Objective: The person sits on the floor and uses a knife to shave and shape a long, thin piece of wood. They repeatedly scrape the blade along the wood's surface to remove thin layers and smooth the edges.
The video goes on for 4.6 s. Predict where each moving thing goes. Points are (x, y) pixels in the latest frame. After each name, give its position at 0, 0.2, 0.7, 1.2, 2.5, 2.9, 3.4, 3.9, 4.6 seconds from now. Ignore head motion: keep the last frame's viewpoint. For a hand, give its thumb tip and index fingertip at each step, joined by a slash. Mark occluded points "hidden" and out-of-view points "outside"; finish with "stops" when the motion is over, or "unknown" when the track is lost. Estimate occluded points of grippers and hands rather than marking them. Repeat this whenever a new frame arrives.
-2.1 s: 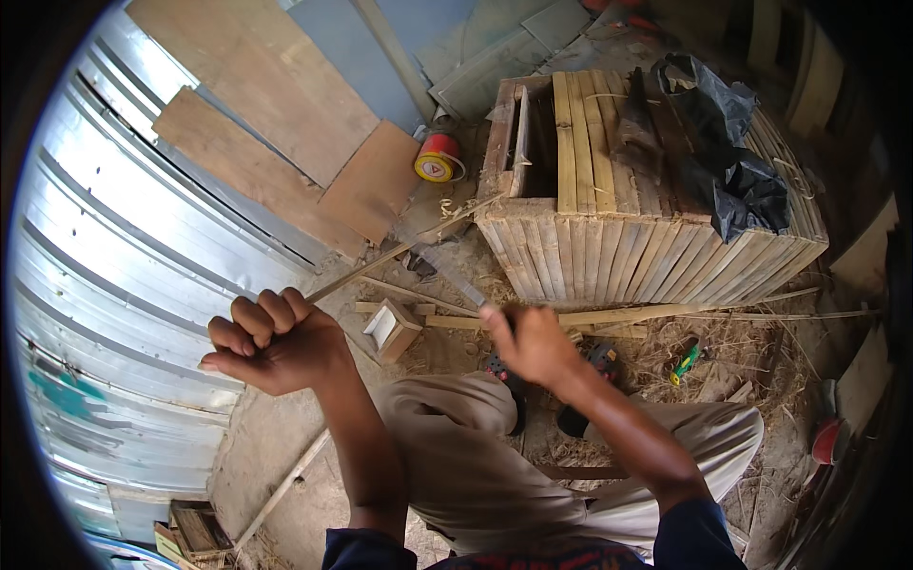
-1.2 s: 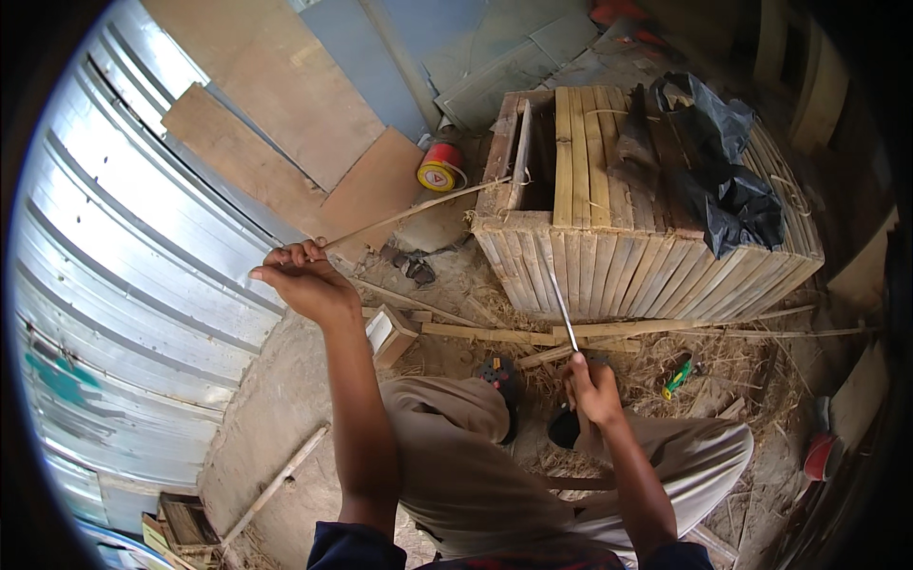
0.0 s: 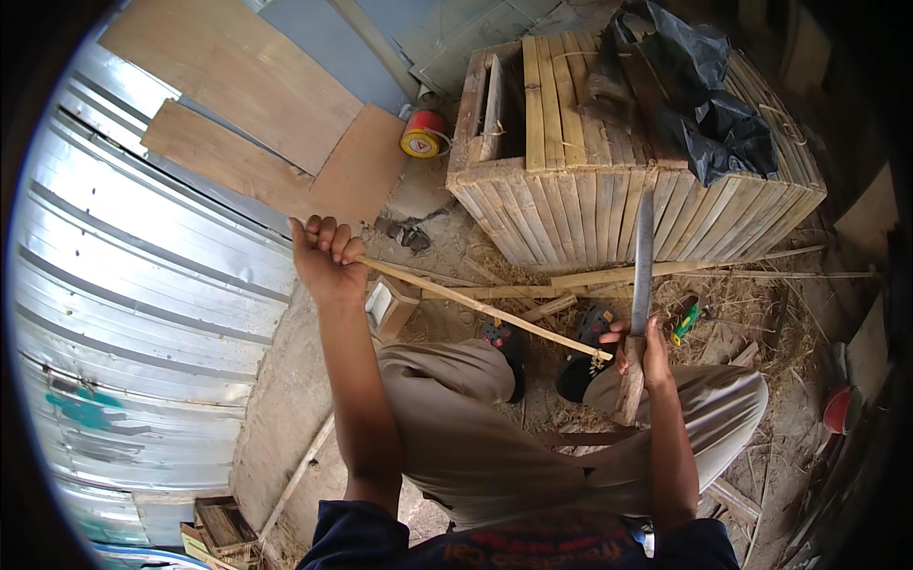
long knife with wooden handle: (641, 302) (619, 311) (618, 317) (618, 303) (594, 333) (610, 326) (610, 310) (569, 325) (569, 331)
thin narrow wood strip: (471, 302) (479, 302) (479, 276) (440, 273) (446, 256) (492, 263) (529, 338) (562, 343) (564, 349)
left hand: (290, 218)/(312, 230) (305, 226)/(325, 232) (381, 205)/(402, 202) (330, 218)/(347, 211) (388, 204)/(406, 187) (431, 219)/(477, 250) (487, 346)/(530, 354) (546, 339)/(560, 360) (558, 353)/(585, 360)
right hand: (654, 314)/(619, 331) (610, 338)/(600, 345) (604, 341)/(602, 346) (618, 324)/(597, 316) (581, 346)/(583, 355) (602, 332)/(606, 353) (616, 332)/(589, 342) (584, 369)/(568, 347) (584, 373)/(562, 383)

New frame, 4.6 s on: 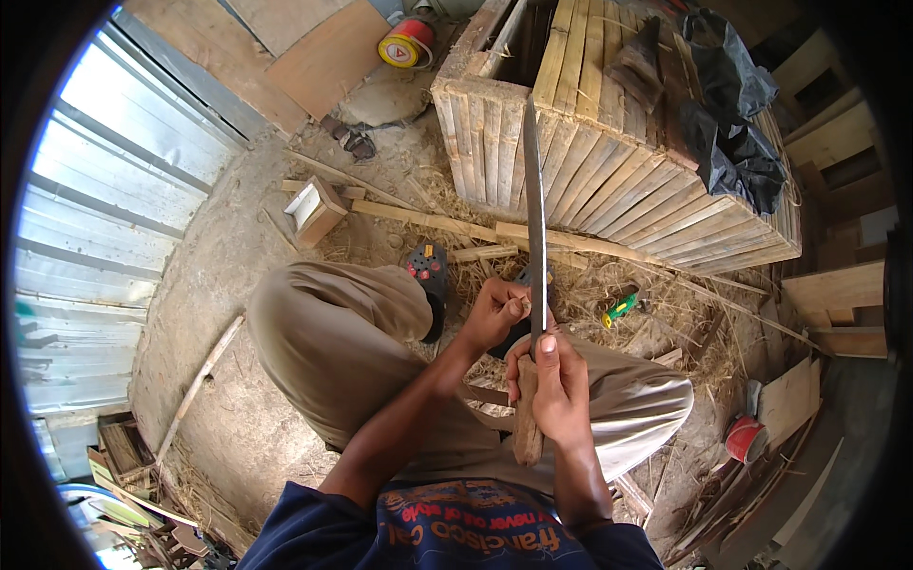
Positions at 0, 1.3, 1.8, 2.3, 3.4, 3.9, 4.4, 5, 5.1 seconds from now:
long knife with wooden handle: (538, 285) (514, 293) (520, 289) (538, 291) (525, 290) (522, 290) (505, 292) (506, 298) (498, 305)
thin narrow wood strip: (519, 302) (503, 309) (509, 306) (523, 300) (517, 295) (513, 298) (500, 307) (502, 311) (502, 316)
left hand: (517, 306)/(534, 319) (494, 312)/(508, 322) (506, 289)/(513, 311) (517, 300)/(538, 310) (514, 289)/(522, 315) (510, 295)/(513, 314) (496, 304)/(509, 315) (506, 318)/(507, 319) (504, 319)/(502, 324)
right hand: (549, 336)/(514, 340) (529, 345)/(495, 361) (526, 336)/(527, 295) (556, 329)/(516, 349) (536, 331)/(523, 298) (527, 336)/(527, 296) (516, 344)/(505, 306) (516, 355)/(514, 313) (513, 361)/(518, 315)

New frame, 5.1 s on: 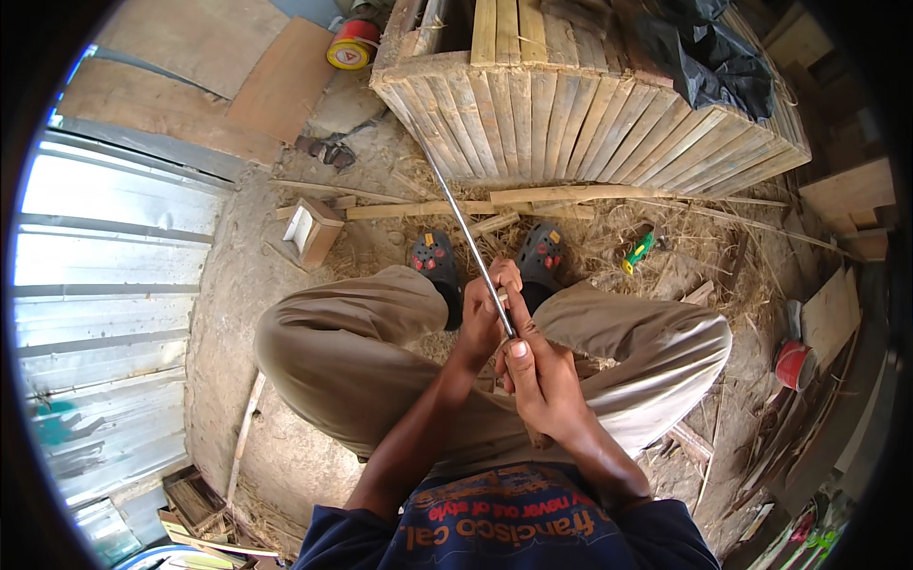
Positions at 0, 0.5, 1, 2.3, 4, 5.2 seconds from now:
long knife with wooden handle: (489, 285) (483, 292) (488, 291) (509, 289) (504, 276) (491, 263)
thin narrow wood strip: (501, 294) (495, 297) (499, 298) (508, 295) (501, 278) (492, 275)
left hand: (500, 297)/(506, 301) (501, 301)/(500, 304) (504, 303)/(503, 307) (511, 309)/(520, 306) (494, 283)/(508, 291) (484, 280)/(503, 286)
right hand: (516, 340)/(514, 290) (509, 354)/(510, 304) (512, 356)/(512, 306) (524, 353)/(525, 307) (521, 321)/(508, 283) (509, 308)/(497, 275)

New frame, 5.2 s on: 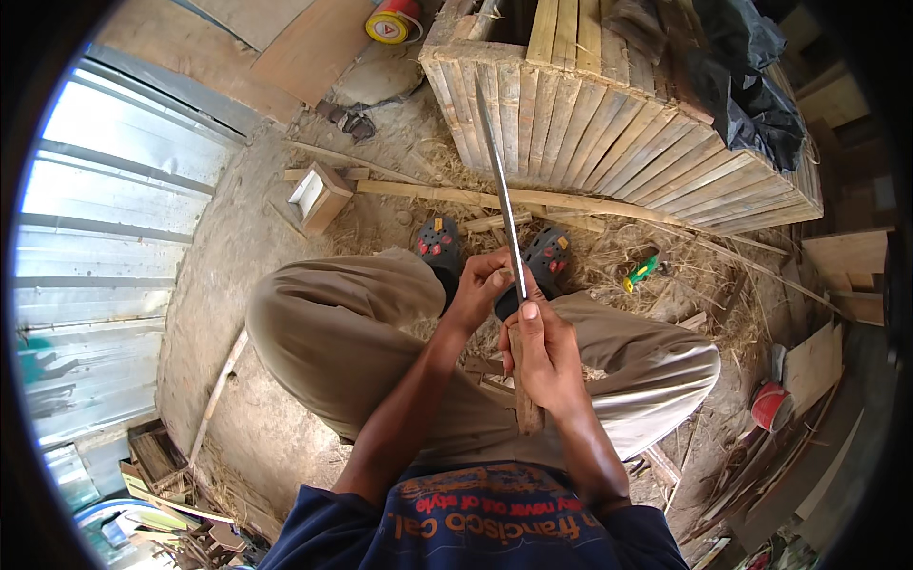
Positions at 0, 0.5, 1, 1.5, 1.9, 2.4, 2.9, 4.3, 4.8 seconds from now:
long knife with wooden handle: (515, 256) (511, 260) (506, 257) (490, 256) (491, 246) (486, 244) (495, 239) (493, 247) (497, 247)
thin narrow wood strip: (509, 269) (508, 269) (499, 261) (488, 260) (492, 256) (491, 256) (492, 254) (498, 255) (503, 257)
left hand: (502, 273)/(515, 283) (507, 275)/(521, 283) (494, 236)/(502, 270) (470, 242)/(488, 269) (473, 241)/(492, 270) (477, 239)/(488, 258) (478, 242)/(491, 259) (482, 225)/(493, 256) (487, 234)/(496, 265)
right hand: (528, 304)/(516, 270) (522, 306)/(502, 288) (517, 307)/(509, 266) (499, 305)/(491, 264) (500, 302)/(495, 263) (500, 298)/(492, 261) (507, 302)/(502, 263) (502, 290)/(500, 251) (503, 290)/(495, 252)

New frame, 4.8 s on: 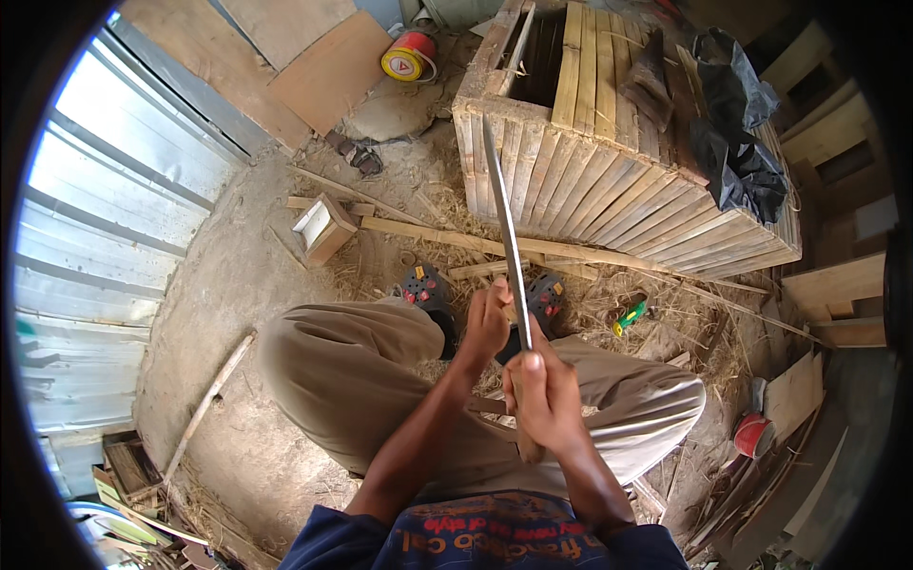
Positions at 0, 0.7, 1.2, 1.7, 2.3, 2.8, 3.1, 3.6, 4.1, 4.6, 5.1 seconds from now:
long knife with wooden handle: (519, 296) (515, 285) (548, 265) (564, 283) (671, 357) (661, 353) (648, 338) (639, 338) (636, 337) (643, 344) (648, 349)
thin narrow wood strip: (508, 302) (496, 294) (489, 276) (510, 295) (524, 300) (613, 340) stops
wide flat wood slat: (578, 252) (578, 252) (578, 252) (578, 252) (578, 252) (578, 252) (578, 252) (586, 268) (610, 296) (646, 314) (634, 326)
left hand: (498, 282)/(503, 311) (493, 282)/(500, 305) (477, 263)/(493, 265) (508, 285)/(518, 301) (562, 299)/(546, 302) (570, 263)/(566, 251) (520, 259)/(518, 235) (516, 276)/(517, 260) (532, 328)/(538, 300) (576, 358)/(576, 328) (517, 313)/(527, 273)
right hand: (526, 336)/(515, 301) (522, 337)/(517, 299) (555, 301)/(540, 290) (567, 314)/(553, 292) (668, 348)/(662, 341) (656, 340)/(653, 339) (639, 331)/(634, 335) (630, 330)/(622, 336) (632, 327)/(623, 332) (644, 335)/(637, 338) (649, 340)/(642, 338)

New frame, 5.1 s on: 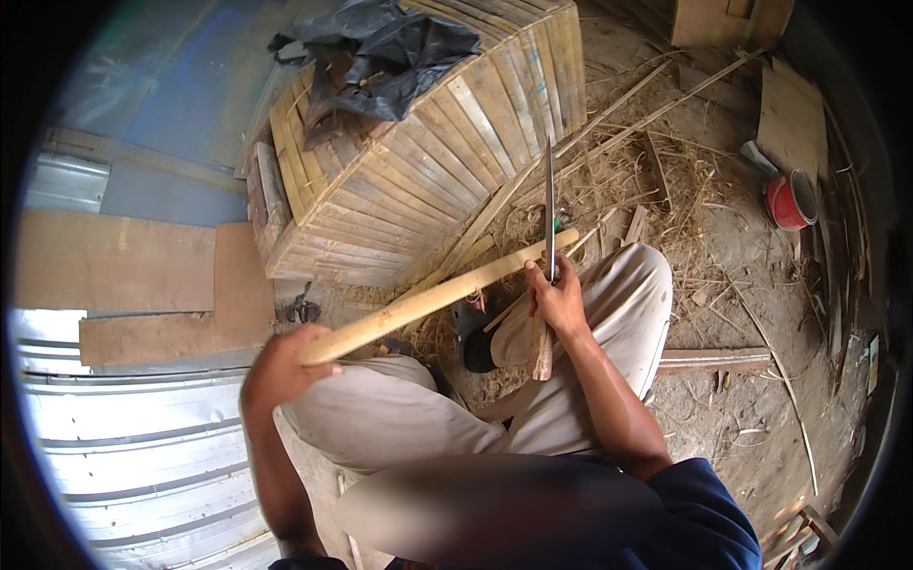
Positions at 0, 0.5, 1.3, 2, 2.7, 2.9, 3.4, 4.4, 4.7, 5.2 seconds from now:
long knife with wooden handle: (551, 264) (543, 278) (399, 353) (369, 382) (408, 374) (377, 382) (415, 373) (415, 378) (423, 376) (427, 375)
wide flat wood slat: (435, 296) (281, 300) (224, 363) (212, 374) (219, 368) (217, 363) (227, 372) (234, 378) stops
left hand: (339, 370)/(329, 342) (150, 294)/(149, 274) (174, 408)/(200, 405) (170, 429)/(204, 416) (166, 403)/(196, 403) (165, 404)/(197, 400) (167, 407)/(195, 405) (170, 405)/(197, 409) stops
right hand: (530, 262)/(546, 256) (522, 287)/(536, 279) (407, 365)/(410, 371) (357, 386)/(374, 400) (402, 372)/(418, 393) (385, 379)/(398, 390) (402, 378)/(420, 393) (418, 371)/(441, 387) (422, 367)/(448, 382) (425, 367)/(448, 380)

